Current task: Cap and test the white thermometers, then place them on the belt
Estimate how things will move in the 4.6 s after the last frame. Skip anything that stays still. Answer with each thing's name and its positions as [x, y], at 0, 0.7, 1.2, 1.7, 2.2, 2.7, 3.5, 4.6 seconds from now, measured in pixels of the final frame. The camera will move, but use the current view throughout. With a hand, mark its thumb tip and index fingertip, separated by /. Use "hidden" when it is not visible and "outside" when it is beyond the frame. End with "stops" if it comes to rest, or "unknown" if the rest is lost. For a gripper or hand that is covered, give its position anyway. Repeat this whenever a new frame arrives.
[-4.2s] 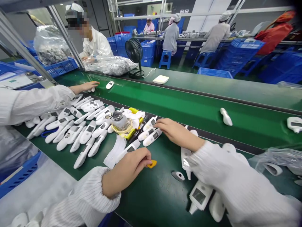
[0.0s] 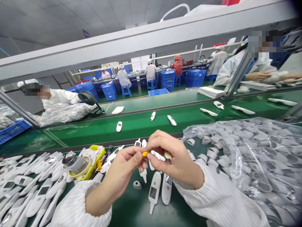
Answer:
white thermometer: [153, 116] [153, 116] [143, 115] [133, 139] [138, 177] stops
white thermometer: [218, 105] [218, 105] [218, 105] [218, 105] [218, 105] [218, 105] [218, 105] [177, 108]
left hand: [146, 151]/[149, 156] [158, 148]/[155, 147] [147, 118]/[144, 116] [134, 142]/[133, 135] [140, 183]/[138, 169] [172, 188]/[182, 183] [210, 219]/[221, 215] [179, 116]/[178, 112]
right hand: [148, 153]/[147, 154] [164, 150]/[166, 151] [206, 157]/[205, 158] [202, 154]/[204, 154] [177, 159]/[188, 162] [168, 182]/[183, 179] [183, 186]/[182, 179] [198, 145]/[188, 140]

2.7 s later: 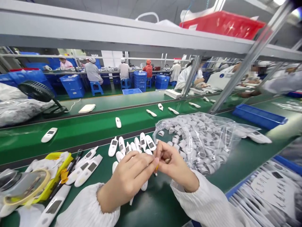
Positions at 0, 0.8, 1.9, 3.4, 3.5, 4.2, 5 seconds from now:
white thermometer: [160, 107] [160, 107] [149, 107] [118, 122] [112, 119] [112, 121] [133, 130]
left hand: [152, 168]/[159, 162] [179, 180]/[184, 176] [152, 112]/[151, 109] [123, 120]/[125, 121] [118, 119]/[120, 120] [115, 121]/[119, 114] [135, 132]/[138, 124]
right hand: [148, 166]/[159, 160] [159, 166]/[158, 161] [167, 135]/[160, 132] [162, 119]/[159, 117] [160, 121]/[156, 120] [142, 128]/[144, 127] [153, 118]/[147, 105]

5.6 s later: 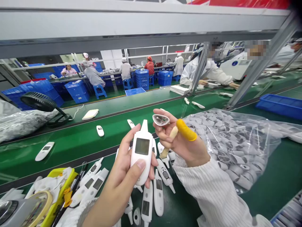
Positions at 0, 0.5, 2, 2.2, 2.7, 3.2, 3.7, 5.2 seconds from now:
white thermometer: [142, 153] [147, 157] [135, 140] [127, 144] [134, 140] [138, 151] [136, 144] [142, 131]
white probe cap: [161, 120] [155, 131] [140, 123] [128, 121] [137, 127] [144, 132] [138, 128] [147, 122]
left hand: [143, 152]/[138, 127] [159, 158]/[141, 128] [143, 142]/[139, 144] [124, 133]/[132, 130] [133, 140]/[137, 129] [140, 154]/[147, 130] [140, 151]/[136, 125] [143, 135]/[138, 121]
right hand: [175, 120]/[158, 113] [156, 130]/[151, 121] [162, 127]/[163, 135] [152, 141]/[153, 143] [145, 144]/[145, 149] [144, 143]/[137, 147] [140, 150]/[138, 152] [189, 138]/[182, 134]

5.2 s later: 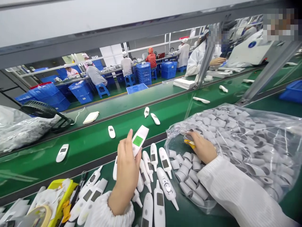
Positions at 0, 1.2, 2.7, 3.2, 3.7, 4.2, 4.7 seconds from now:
white thermometer: [138, 142] [126, 176] hidden [20, 153] [39, 147] [127, 137] [130, 129]
white thermometer: [155, 119] [155, 119] [155, 119] [160, 152] [164, 179] [167, 202] [185, 216]
white probe cap: [143, 131] [129, 155] hidden outside [26, 133] [129, 132] [132, 126]
left hand: [138, 147]/[133, 131] [136, 159]/[143, 142] [111, 175]/[109, 134] [41, 154]/[33, 133] [75, 145]/[63, 125] [130, 139]/[128, 131] [134, 131]/[130, 126]
right hand: [195, 142]/[187, 136] [146, 160]/[138, 164] [117, 161]/[119, 145] unknown

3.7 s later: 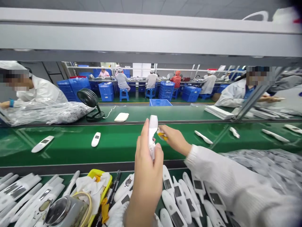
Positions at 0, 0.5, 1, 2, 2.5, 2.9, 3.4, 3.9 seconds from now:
white thermometer: [152, 137] [182, 151] [171, 141] [151, 148] stops
white thermometer: [179, 173] outside outside outside [268, 220] [262, 223] [262, 226] [267, 216]
white probe cap: [153, 122] [186, 147] [174, 139] [155, 144] stops
white probe cap: hidden hidden hidden [281, 180] outside outside outside [284, 192]
left hand: [154, 144]/[146, 120] [175, 153]/[171, 144] [171, 145]/[166, 139] outside outside/[277, 196] outside/[238, 170] outside/[243, 171] [269, 220]/[250, 222]

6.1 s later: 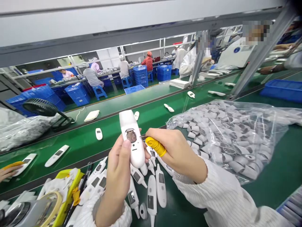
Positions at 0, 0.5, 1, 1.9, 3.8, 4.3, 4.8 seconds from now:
white thermometer: [133, 140] [134, 147] [136, 147] [141, 140] [108, 134] stops
white thermometer: [136, 116] [136, 116] [136, 116] [136, 116] [113, 117] [132, 138] [149, 148]
white probe cap: [127, 118] [139, 126] [137, 127] [140, 124] [110, 129] stops
white probe cap: hidden hidden hidden hidden [187, 131] [165, 121] [163, 121]
left hand: [129, 135]/[138, 132] [134, 135]/[141, 139] [140, 150]/[141, 125] [143, 147]/[138, 121] [109, 118]/[108, 119] [129, 126]/[135, 122] [158, 150]/[145, 123]
right hand: [151, 140]/[151, 148] [142, 144]/[144, 149] [149, 145]/[143, 144] [140, 144]/[142, 130] [195, 138]/[186, 132] [174, 110]/[165, 115] [167, 116]/[164, 111]

